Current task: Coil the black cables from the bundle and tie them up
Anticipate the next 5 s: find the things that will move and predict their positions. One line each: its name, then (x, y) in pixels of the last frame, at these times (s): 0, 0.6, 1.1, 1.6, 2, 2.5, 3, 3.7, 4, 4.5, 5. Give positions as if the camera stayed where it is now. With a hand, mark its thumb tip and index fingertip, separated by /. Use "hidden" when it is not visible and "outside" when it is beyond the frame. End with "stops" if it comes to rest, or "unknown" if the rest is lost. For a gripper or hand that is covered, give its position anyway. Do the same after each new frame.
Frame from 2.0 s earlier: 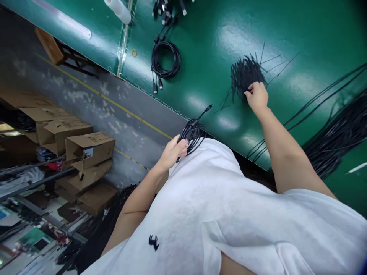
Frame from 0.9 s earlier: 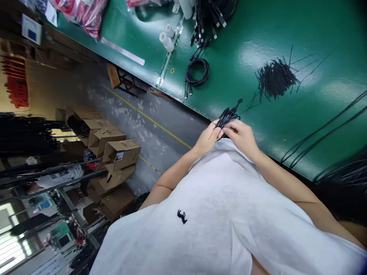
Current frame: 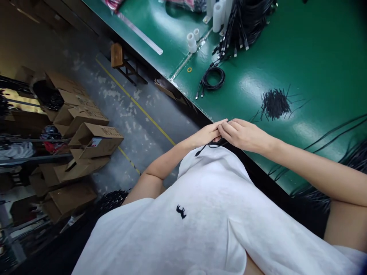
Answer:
black USB cable: (218, 141) (218, 130) (225, 126) (223, 118) (236, 116) (233, 118) (220, 104) (241, 104) (242, 94) (213, 74) (214, 81)
left hand: (228, 129)/(231, 122) (224, 124)/(234, 116) (225, 115)/(224, 118) (234, 132)/(237, 128) (247, 138)/(244, 130) (253, 129)/(248, 124) (236, 118)/(232, 116) (216, 101)/(221, 113) (236, 106)/(231, 104) (201, 91)/(205, 91) (209, 92)/(210, 83)
right hand: (226, 133)/(219, 130) (228, 123)/(231, 124) (232, 117)/(232, 120) (237, 126)/(237, 128) (243, 121)/(243, 123) (244, 119)/(245, 122) (229, 121)/(233, 127) (259, 119)/(253, 118) (236, 110)/(236, 106) (220, 144)/(219, 145) (214, 146)/(213, 146)

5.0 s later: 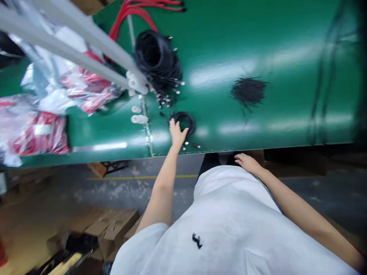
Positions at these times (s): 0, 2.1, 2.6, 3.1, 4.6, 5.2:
black USB cable: hidden hidden (328, 165) (240, 179) (218, 206) (269, 222)
left hand: (186, 129)/(179, 122) outside (224, 188)/(225, 190) (227, 211)/(224, 209) (201, 239)/(213, 223) (257, 219)/(270, 236)

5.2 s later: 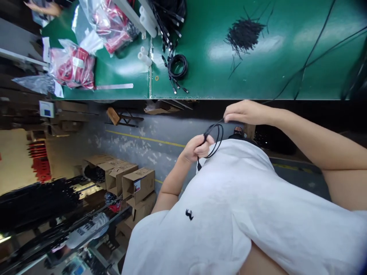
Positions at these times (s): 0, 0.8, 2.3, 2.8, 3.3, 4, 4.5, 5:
black USB cable: (213, 140) (218, 133) (251, 94) (256, 93) (265, 56) (201, 120) (223, 131) (193, 127)
left hand: (202, 131)/(206, 143) (222, 131)/(224, 141) (251, 80)/(255, 89) (285, 57)/(289, 70) (237, 61)/(238, 76) (209, 110)/(214, 111) (218, 120)/(226, 127) (187, 115)/(192, 108)
right hand: (227, 115)/(228, 119) (224, 125)/(226, 129) (268, 76)/(262, 89) (350, 20)/(349, 28) unknown

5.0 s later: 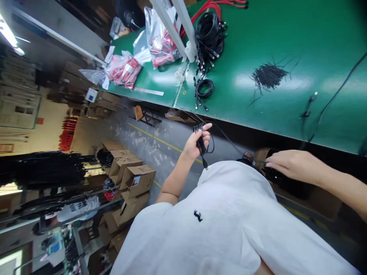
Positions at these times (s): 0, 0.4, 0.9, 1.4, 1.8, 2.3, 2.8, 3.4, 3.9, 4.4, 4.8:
black USB cable: (205, 141) (231, 152) (203, 139) (222, 160) (217, 164) (220, 159) (227, 124) (228, 109) (242, 107) (223, 109) (228, 123)
black twist tie: hidden hidden hidden hidden hidden hidden hidden (265, 101) (242, 115) (223, 116) hidden
left hand: (202, 130)/(208, 125) (221, 145)/(221, 156) (211, 133)/(216, 131) (228, 171)/(233, 175) (219, 165)/(217, 165) (220, 157)/(217, 161) (218, 112)/(217, 126) (230, 109)/(230, 119) (238, 104)/(246, 117) (222, 113)/(225, 114) (230, 119)/(230, 126)
right hand: (269, 161)/(270, 164) (262, 131)/(264, 138) (263, 160)/(264, 161) (232, 159)/(223, 151) (220, 164)/(221, 159) (222, 160)/(223, 156) (239, 118)/(234, 123) (265, 105)/(271, 107) (237, 106)/(239, 113) (224, 116)/(225, 122) (230, 113)/(226, 117)

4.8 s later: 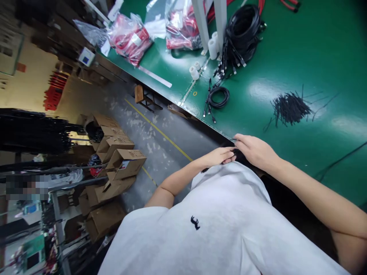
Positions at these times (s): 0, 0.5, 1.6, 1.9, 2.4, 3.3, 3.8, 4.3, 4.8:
black USB cable: (235, 154) (224, 156) (221, 151) (223, 145) (225, 137) (240, 121) (247, 125) (253, 122) (272, 128)
left hand: (238, 152)/(236, 156) (231, 143)/(232, 146) (232, 147)/(231, 134) (235, 148)/(233, 134) (228, 142)/(243, 130) (250, 143)/(249, 129) (247, 131)/(249, 125) (253, 136)/(254, 137) (242, 128)/(248, 133)
right hand: (240, 146)/(234, 146) (239, 147)/(233, 146) (233, 147)/(229, 144) (237, 148)/(238, 150) (236, 135)/(238, 137) (243, 127)/(245, 128) (247, 128)/(247, 130) (249, 135)/(254, 144) (291, 133)/(283, 134)

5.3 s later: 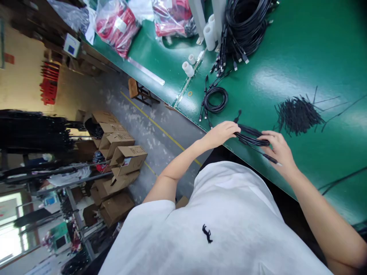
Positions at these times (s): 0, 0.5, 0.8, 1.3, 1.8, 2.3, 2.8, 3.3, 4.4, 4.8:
black USB cable: (251, 137) (214, 98) (216, 97) (214, 95) stops
black USB cable: (344, 178) (344, 178) (344, 178) (344, 178) (344, 178) outside (272, 212) (238, 189) (320, 231) outside
left hand: (236, 134)/(240, 134) (203, 107)/(204, 102) (211, 109)/(207, 99) (206, 104)/(204, 96) (199, 122)/(199, 115) (252, 219)/(267, 206) (218, 191)/(213, 192) unknown
right hand: (261, 144)/(257, 140) (230, 110)/(225, 104) (226, 107)/(233, 101) (219, 105)/(229, 101) (268, 187)/(263, 185) (333, 253)/(307, 248) outside outside outside/(331, 260) unknown

